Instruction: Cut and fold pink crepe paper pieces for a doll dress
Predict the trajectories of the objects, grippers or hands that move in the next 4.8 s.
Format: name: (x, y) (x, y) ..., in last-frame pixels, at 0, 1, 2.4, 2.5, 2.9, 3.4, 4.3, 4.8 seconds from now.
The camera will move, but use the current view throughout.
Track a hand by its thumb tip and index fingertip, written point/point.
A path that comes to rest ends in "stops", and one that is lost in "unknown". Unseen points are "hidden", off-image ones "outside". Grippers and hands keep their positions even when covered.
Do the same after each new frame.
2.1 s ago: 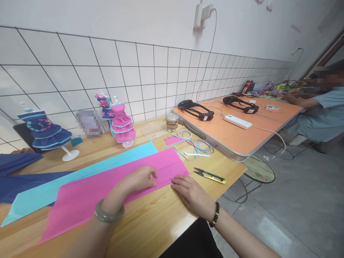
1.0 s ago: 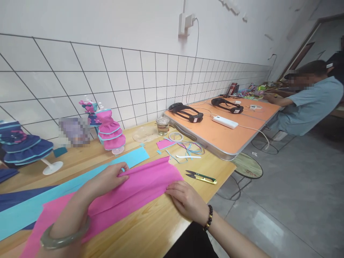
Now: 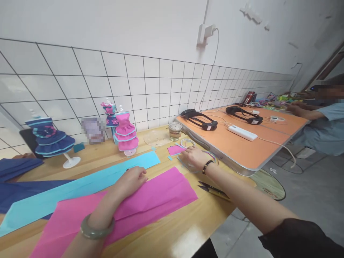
large pink crepe paper sheet: (124, 208) (124, 208) (124, 208) (124, 208) (124, 208) (124, 208) (124, 208) (111, 210)
small pink piece with blue trim: (176, 149) (173, 150) (161, 178) (161, 177) (157, 173) (158, 167) (156, 165) (139, 150)
left hand: (147, 176)/(147, 176) (145, 177)/(148, 173) (161, 173)/(163, 169) (161, 172)/(162, 171) (151, 157)/(158, 159) (155, 168)/(152, 153) (151, 165)/(148, 152) (135, 154)/(131, 142)
right hand: (186, 156)/(185, 156) (182, 150)/(181, 151) (166, 178)/(166, 180) (167, 175)/(167, 178) (171, 178)/(166, 175) (179, 175)/(175, 159) (177, 171)/(177, 161) (155, 202)/(146, 192)

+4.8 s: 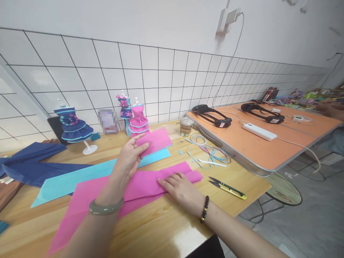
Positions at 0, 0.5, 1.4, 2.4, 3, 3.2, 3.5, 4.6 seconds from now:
large pink crepe paper sheet: (129, 193) (119, 174) (126, 172) stops
small pink piece with blue trim: (154, 141) (158, 142) (170, 157) (168, 162) (167, 164) (167, 168) (167, 170) (161, 163)
yellow and black thread snips: (228, 188) (228, 188) (228, 188) (228, 188) (228, 188) (228, 188) (228, 188) (181, 173)
left hand: (150, 145)/(146, 133) (153, 144)/(149, 130) (165, 155)/(162, 150) (168, 163)/(167, 157) (168, 165)/(165, 156) (169, 169)/(167, 160) (169, 171)/(167, 170) (164, 165)/(165, 159)
right hand: (166, 192)/(158, 182) (158, 157)/(155, 156) (175, 160)/(174, 164) (178, 159)/(178, 154) (177, 159)/(178, 155) (176, 160)/(176, 155) (185, 153)/(186, 149) (177, 165)/(178, 173)

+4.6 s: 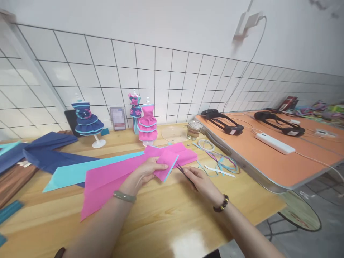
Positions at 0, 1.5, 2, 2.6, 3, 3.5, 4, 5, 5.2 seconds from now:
small pink piece with blue trim: (167, 164) (174, 166) (160, 149) (173, 177) (176, 167) (177, 176) (176, 178) (180, 183) (181, 184)
yellow and black thread snips: (188, 178) (192, 163) (172, 185) (166, 187) stops
left hand: (169, 167)/(170, 161) (171, 163)/(172, 164) (158, 151)/(157, 147) (171, 173)/(173, 161) (175, 165)/(174, 156) (178, 174)/(178, 164) (176, 174)/(176, 168) (176, 188)/(170, 185) (175, 188)/(169, 185)
right hand: (183, 169)/(183, 177) (182, 162)/(186, 168) (166, 192)/(165, 185) (176, 171)/(175, 161) (181, 164)/(183, 155) (179, 166)/(179, 157) (183, 162)/(183, 156) (182, 163)/(182, 158) (182, 163)/(182, 158)

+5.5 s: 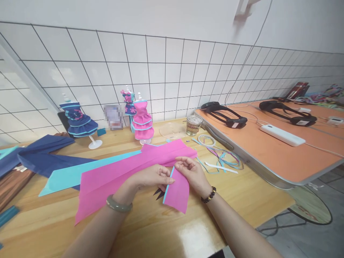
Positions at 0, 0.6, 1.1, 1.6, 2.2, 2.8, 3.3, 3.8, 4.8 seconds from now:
small pink piece with blue trim: (177, 190) (148, 153) (122, 154) (122, 155) (127, 154) (130, 155) (137, 150) (177, 181) (172, 175)
long pink strip with blue trim: hidden hidden hidden hidden hidden (162, 135) (203, 182) (205, 200) (204, 204)
left hand: (175, 182)/(174, 185) (145, 155)/(145, 152) (124, 151)/(124, 149) (124, 153)/(125, 150) (130, 152)/(129, 151) (132, 152)/(132, 151) (141, 150)/(140, 149) (180, 176)/(175, 178) (173, 173)/(170, 172)
right hand: (176, 166)/(176, 159) (175, 167)/(171, 167) (152, 146)/(153, 148) (150, 147)/(151, 148) (154, 143)/(154, 143) (169, 130)/(169, 130) (208, 157)/(205, 156) (206, 174)/(206, 167) (205, 178)/(202, 172)

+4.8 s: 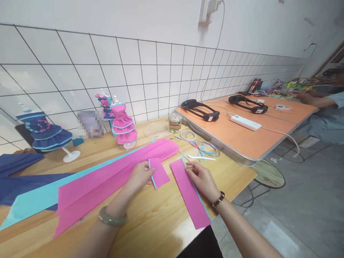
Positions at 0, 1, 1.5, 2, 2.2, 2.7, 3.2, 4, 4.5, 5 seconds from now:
small pink piece with blue trim: (159, 173) (176, 184) (175, 183) (175, 183) (175, 184) stops
long pink strip with blue trim: (190, 193) (191, 205) stops
left hand: (159, 171)/(156, 170) (177, 180)/(175, 180) (178, 174)/(176, 179) (176, 175)/(169, 163) (176, 173)/(174, 165) (174, 172)/(177, 170) (175, 173)/(177, 170) (176, 175)/(175, 171) stops
right hand: (188, 170)/(186, 165) (182, 172)/(179, 170) (182, 173)/(181, 166) (185, 175)/(183, 165) (184, 175)/(182, 165) (183, 176)/(182, 166) (182, 178)/(181, 166) stops

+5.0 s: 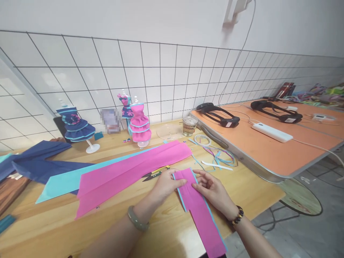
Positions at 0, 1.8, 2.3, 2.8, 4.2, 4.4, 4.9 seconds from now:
small pink piece with blue trim: (184, 191) (185, 180) (185, 180) (185, 180) hidden hidden hidden
long pink strip with blue trim: (203, 214) (183, 169) (183, 169) (183, 169) hidden hidden hidden
mini mannequin in navy and pink flower dress: (126, 113) (126, 113) (126, 113) hidden (33, 175) (36, 176) (55, 181)
tiny blue and pink bow: (127, 140) (127, 140) (127, 140) hidden hidden hidden (126, 152)
left hand: (189, 181)/(187, 176) (121, 90)/(115, 88) (124, 89)/(125, 93) unknown

